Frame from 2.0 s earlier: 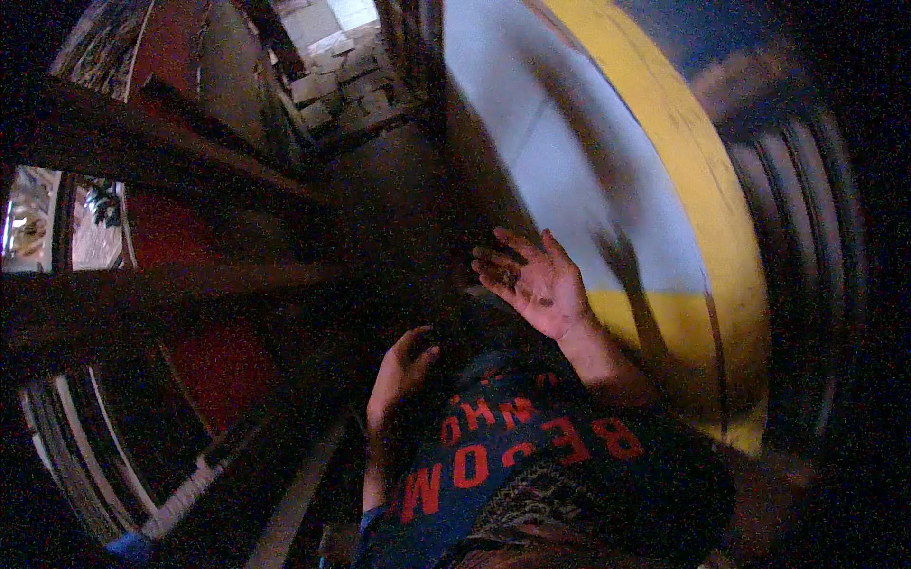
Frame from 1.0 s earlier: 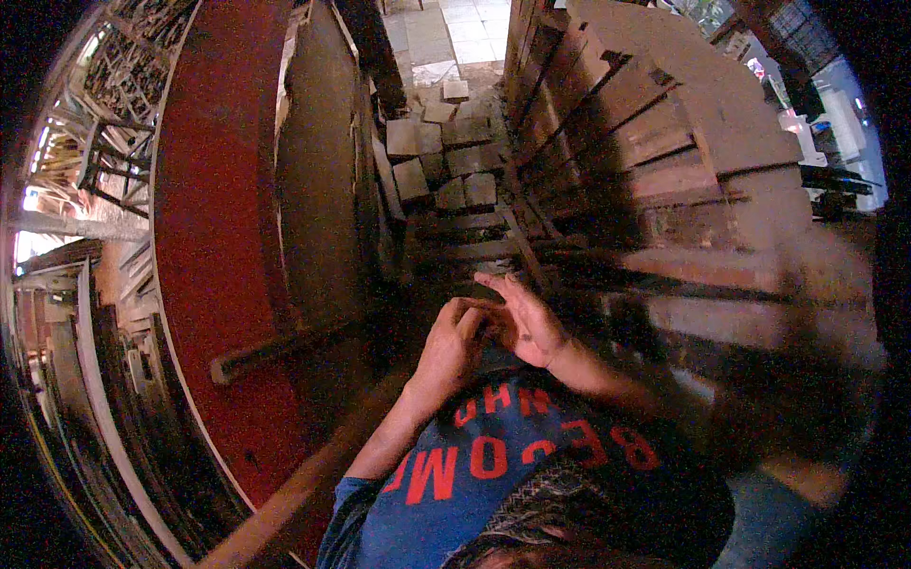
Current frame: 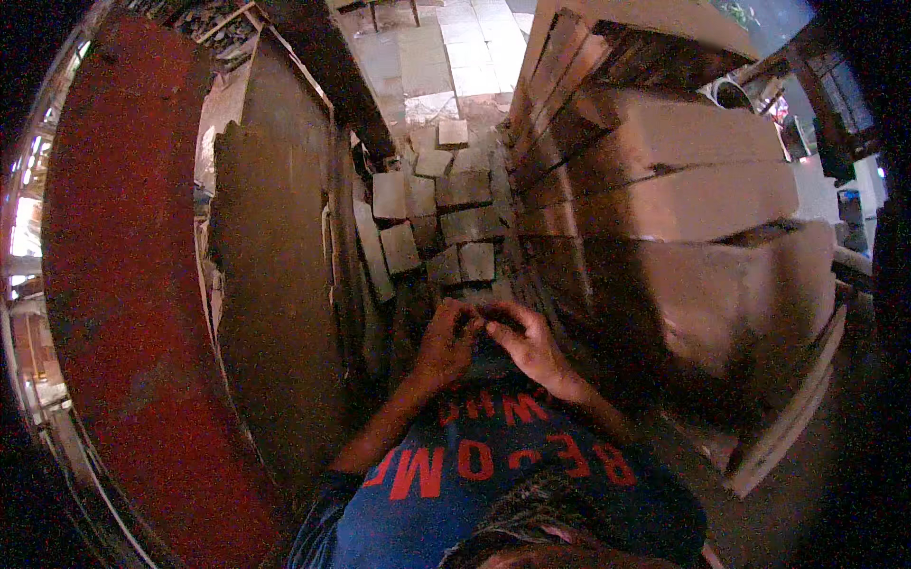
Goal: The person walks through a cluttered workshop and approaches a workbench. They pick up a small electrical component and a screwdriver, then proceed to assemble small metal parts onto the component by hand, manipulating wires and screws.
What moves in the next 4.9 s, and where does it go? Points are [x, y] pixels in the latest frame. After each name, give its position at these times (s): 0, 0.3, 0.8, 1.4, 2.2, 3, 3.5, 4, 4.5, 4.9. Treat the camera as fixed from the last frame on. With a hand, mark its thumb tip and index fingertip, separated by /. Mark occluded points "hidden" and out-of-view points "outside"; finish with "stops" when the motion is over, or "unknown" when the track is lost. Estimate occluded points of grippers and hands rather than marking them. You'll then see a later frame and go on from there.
small carbon brush with spring: [477, 320] [404, 194] [407, 15] outside outside outside [174, 26] [136, 61] hidden hidden
left hand: [475, 321]/[471, 311] [403, 192]/[402, 198] [404, 14]/[403, 19] outside outside [218, 3]/[221, 2] [173, 26]/[172, 29] [135, 60]/[132, 66] [115, 88]/[113, 92] [109, 115]/[108, 117]
right hand: [490, 327]/[487, 311] [407, 190]/[407, 184] [410, 11]/[411, 15] outside outside [346, 1]/[349, 2] [228, 25]/[229, 24] [213, 45]/[216, 44] [179, 67]/[181, 67] [128, 104]/[129, 104]

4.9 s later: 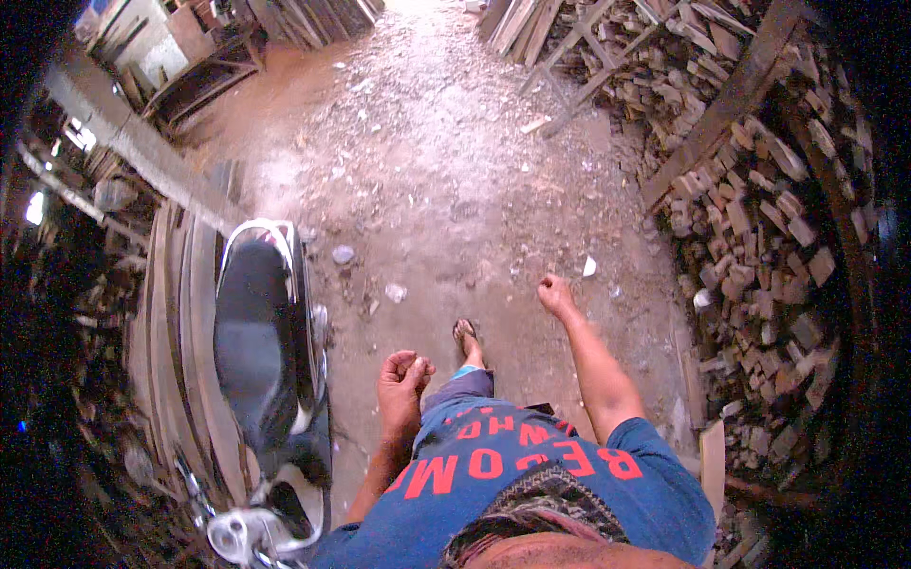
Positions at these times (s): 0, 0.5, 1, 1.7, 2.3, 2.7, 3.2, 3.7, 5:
left hand: [419, 361]/[413, 355] [402, 104]/[399, 102] [397, 75]/[396, 77] [377, 15]/[377, 16] [370, 54]/[366, 58] [372, 25]/[369, 28] [387, 0]/[386, 2] [397, 5]/[393, 7] outside
right hand: [539, 283]/[540, 281] [565, 302]/[569, 309] [489, 75]/[492, 80] [480, 89]/[483, 94] [426, 5]/[427, 7] [449, 33]/[452, 35] [443, 15]/[447, 18] outside outside

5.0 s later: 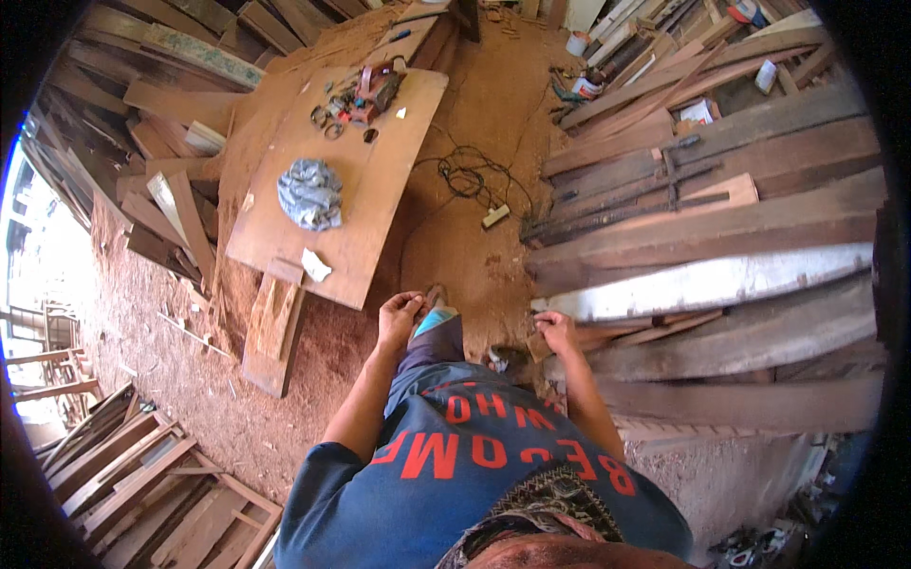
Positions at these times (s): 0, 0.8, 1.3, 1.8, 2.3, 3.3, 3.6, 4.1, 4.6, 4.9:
left hand: [419, 297]/[421, 295] [418, 137]/[420, 142] [447, 89]/[448, 91] [444, 92]/[445, 94] [455, 96]/[456, 98] [478, 77]/[479, 80] [484, 82]/[485, 85] stops
right hand: [538, 323]/[536, 319] [581, 224]/[583, 224] [527, 68]/[526, 68] [427, 44]/[425, 44] [413, 47]/[413, 48] [390, 59]/[389, 61] [389, 78]/[387, 81] [383, 83]/[382, 84] [331, 142]/[326, 145] [332, 153]/[328, 156]

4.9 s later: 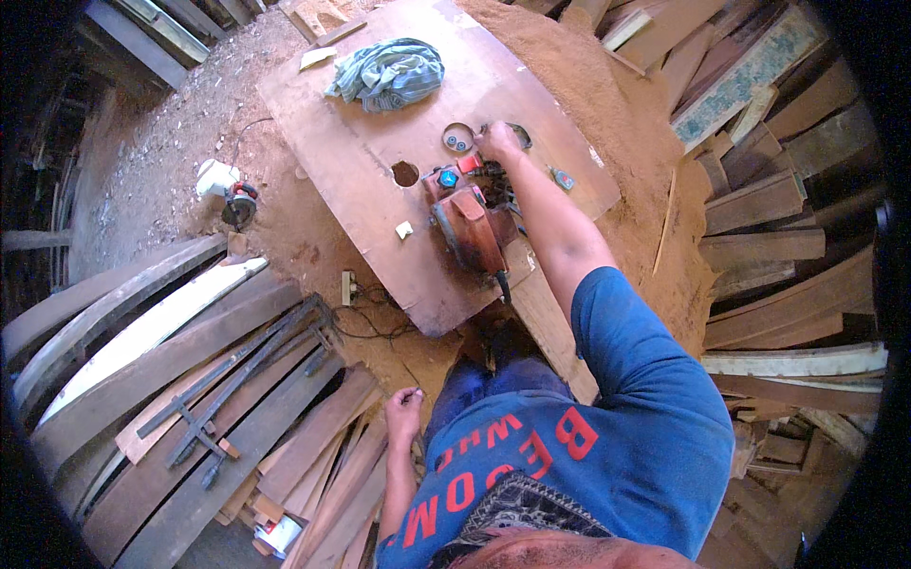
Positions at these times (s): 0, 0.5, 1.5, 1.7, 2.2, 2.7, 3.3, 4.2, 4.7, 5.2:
orange electric planer body: [470, 225] [470, 225] [467, 216] [451, 265] [382, 398] [399, 410] [461, 405] [516, 370] [537, 401] [543, 387]
blue-handled screwdriver: [584, 340] [584, 340] [584, 340] [584, 340] [584, 326] [574, 292] [474, 218] [482, 209] [508, 239] [508, 239]
left hand: [418, 391]/[417, 390] [459, 307]/[452, 296] [492, 243]/[475, 231] [457, 290]/[449, 270] [385, 422]/[373, 406] [410, 433]/[396, 420] [486, 427]/[471, 420] [492, 405]/[495, 393] [511, 449]/[510, 427] [517, 425]/[509, 401]
right hand: [476, 140]/[484, 137] [503, 225]/[501, 227] [537, 166]/[539, 171] [557, 189]/[554, 193] [581, 323]/[593, 327] [581, 279]/[594, 277] [475, 206]/[489, 195] [493, 219]/[484, 209] [550, 303]/[541, 299] [585, 386]/[554, 373]

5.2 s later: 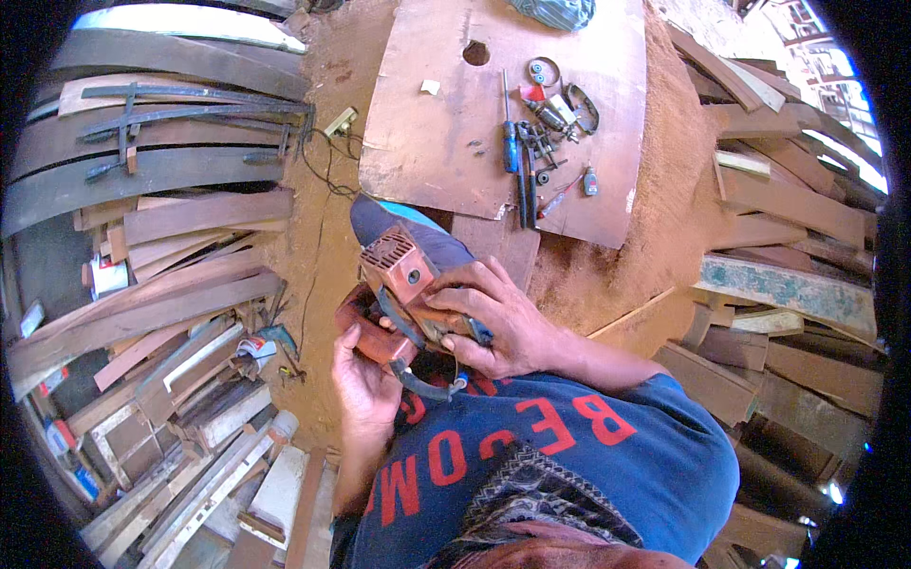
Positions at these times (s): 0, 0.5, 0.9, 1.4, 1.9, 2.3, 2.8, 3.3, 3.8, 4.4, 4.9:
orange electric planer body: [410, 306] [413, 280] [421, 299] [411, 299] [411, 297] [420, 294] [429, 293] [425, 295] [418, 298] stops
small carbon brush with spring: [478, 149] [478, 149] [478, 149] [476, 138] [462, 184] [446, 212] [434, 229] [433, 230] [476, 173] [465, 172] [482, 171]
left hand: [352, 326]/[368, 300] [400, 327]/[376, 293] [413, 337]/[393, 331] [406, 338]/[385, 332] [403, 332]/[382, 329] [410, 332]/[388, 327] [417, 329]/[396, 323] [416, 328]/[393, 324] [415, 331]/[391, 326] [414, 341]/[391, 329] [412, 340]/[392, 329]
right hand: [450, 347]/[434, 300] [451, 284]/[425, 259] [497, 150]/[494, 137] [481, 140]/[482, 139] [468, 194]/[470, 184] [451, 225]/[455, 212] [438, 241]/[437, 233] [438, 235]/[437, 233] [479, 180]/[478, 175] [469, 184]/[470, 177] [480, 195]/[487, 154]

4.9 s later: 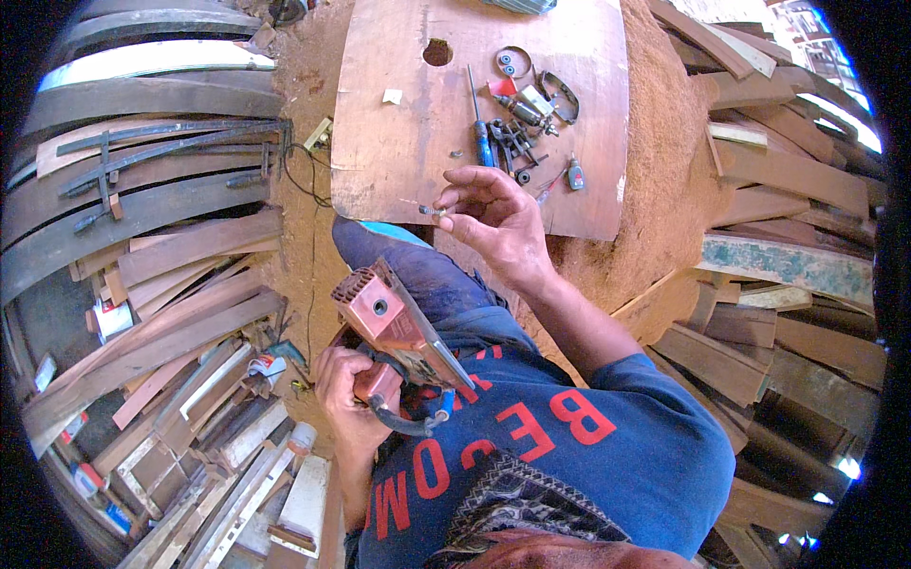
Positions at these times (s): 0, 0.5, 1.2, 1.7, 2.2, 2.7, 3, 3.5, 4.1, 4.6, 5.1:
orange electric planer body: [396, 337] [396, 337] [394, 338] [395, 337] [391, 337] [398, 321] [393, 336] [405, 350] [413, 338] stops
small carbon brush with spring: [431, 212] [432, 219] [438, 219] [447, 183] stops
small carbon brush with spring: [455, 154] [455, 154] [455, 154] [455, 154] [455, 154] [398, 203] [361, 322] [364, 330] [360, 329] [373, 313] [362, 329]
left hand: [394, 376]/[371, 370] [396, 375]/[372, 371] [393, 375]/[370, 372] [395, 376]/[371, 370] [392, 374]/[368, 368] [374, 392]/[362, 344] [330, 347]/[343, 341] [333, 340]/[337, 323] [355, 335]/[362, 324] [365, 338]/[371, 328] [360, 334]/[358, 321]
right hand: [444, 223]/[447, 177] [446, 227]/[451, 184] [450, 219]/[445, 207] [454, 188]/[453, 181] [469, 162]/[465, 148] [413, 208]/[406, 197] [377, 326]/[368, 319] [380, 340]/[369, 334] [383, 331]/[371, 321] [389, 322]/[383, 306] [383, 331]/[373, 319]

